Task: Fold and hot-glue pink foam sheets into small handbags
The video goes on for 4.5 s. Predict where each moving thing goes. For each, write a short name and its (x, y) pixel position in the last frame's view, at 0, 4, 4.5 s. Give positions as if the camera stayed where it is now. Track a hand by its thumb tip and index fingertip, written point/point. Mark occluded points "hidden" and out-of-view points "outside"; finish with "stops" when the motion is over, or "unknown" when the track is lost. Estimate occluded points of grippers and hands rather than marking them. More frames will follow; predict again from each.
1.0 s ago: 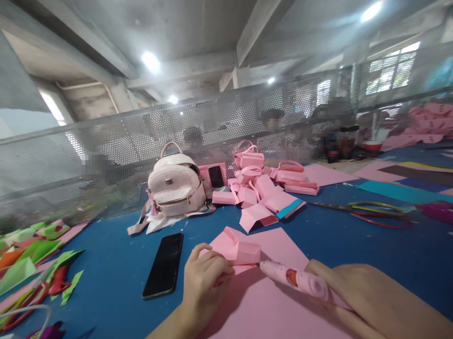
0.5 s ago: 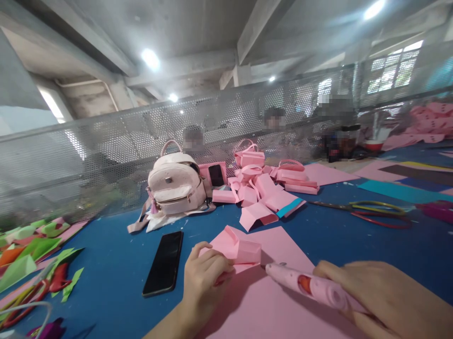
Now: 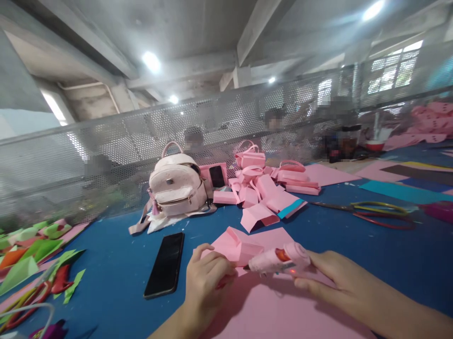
pink hot glue gun: (289, 259) (365, 219) (366, 219)
left hand: (228, 263)/(233, 276) (226, 260)/(229, 268) (221, 262)/(227, 276)
right hand: (291, 274)/(289, 275) (358, 218)/(359, 199) (255, 246)/(238, 236)

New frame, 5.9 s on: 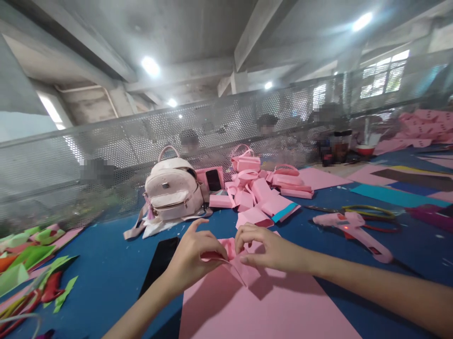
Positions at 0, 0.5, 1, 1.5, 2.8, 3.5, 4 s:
folded pink foam handbag body: (237, 262) (237, 256) (236, 261) (236, 259) (245, 268) (243, 271) (243, 272)
left hand: (227, 255)/(228, 262) (227, 238)/(227, 245) (227, 241)/(227, 248) (228, 240)/(227, 246) (234, 244)/(234, 252) stops
right hand: (238, 259)/(240, 257) (234, 251)/(235, 252) (231, 255)/(235, 257) (230, 255)/(236, 256) (238, 257)/(238, 255) (235, 258)/(235, 255) (235, 254)/(237, 253)

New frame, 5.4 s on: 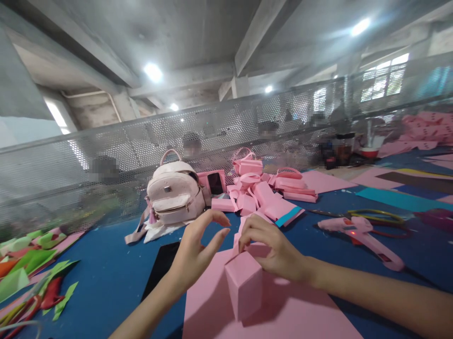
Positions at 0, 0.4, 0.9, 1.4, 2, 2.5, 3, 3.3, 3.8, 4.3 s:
folded pink foam handbag body: (244, 281) (243, 254) (246, 254) (245, 253) (237, 250) (239, 257) (247, 264) stops
left hand: (227, 228)/(230, 226) (254, 254)/(247, 234) (249, 250)/(247, 239) (246, 251)/(247, 239) (234, 250)/(235, 238) (237, 254)/(240, 244) (245, 264)/(243, 242) (246, 264)/(246, 242) stops
right hand: (248, 247)/(242, 254) (248, 237)/(248, 238) (247, 242)/(253, 242) (249, 240)/(252, 242) (243, 233)/(239, 239) (243, 239)/(241, 244) (242, 242)/(240, 250) (241, 244)/(239, 251) (241, 243)/(239, 249) (240, 243)/(235, 252)

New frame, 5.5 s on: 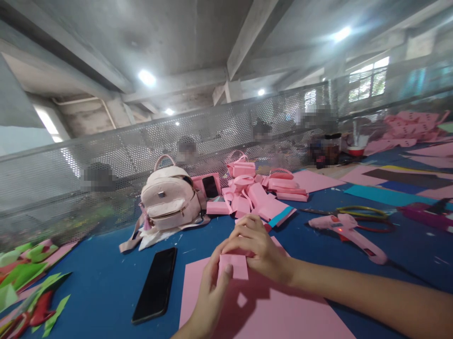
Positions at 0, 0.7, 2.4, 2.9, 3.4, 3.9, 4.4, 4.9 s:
folded pink foam handbag body: (234, 265) (233, 265) (228, 256) (229, 255) (231, 258) stops
right hand: (230, 249)/(225, 254) (229, 250)/(225, 254) (232, 234)/(231, 236) (233, 235)/(233, 237) (234, 238)/(235, 245) (234, 239)/(234, 244) (232, 240)/(234, 245) (232, 243)/(234, 248)

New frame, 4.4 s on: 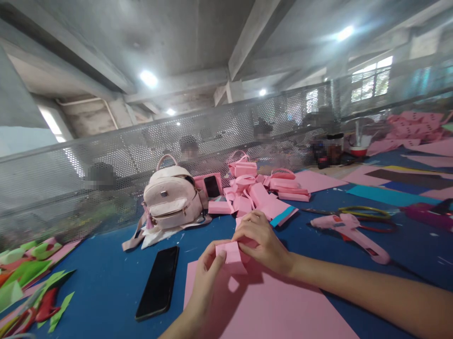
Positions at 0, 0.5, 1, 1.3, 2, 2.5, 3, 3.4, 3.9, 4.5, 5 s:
left hand: (225, 245)/(234, 247) (225, 246)/(234, 250) (228, 249)/(230, 253) (227, 248)/(230, 252) (229, 247)/(229, 252) (226, 248)/(228, 253) (226, 248)/(226, 248) (234, 260)/(233, 245) (225, 267)/(230, 245) stops
right hand: (234, 238)/(236, 243) (235, 241)/(237, 246) (235, 242)/(236, 248) (239, 244)/(235, 248) (230, 247)/(234, 246) (231, 245)/(234, 247) (229, 244)/(232, 245) (230, 239)/(233, 242) (230, 243)/(232, 246) stops

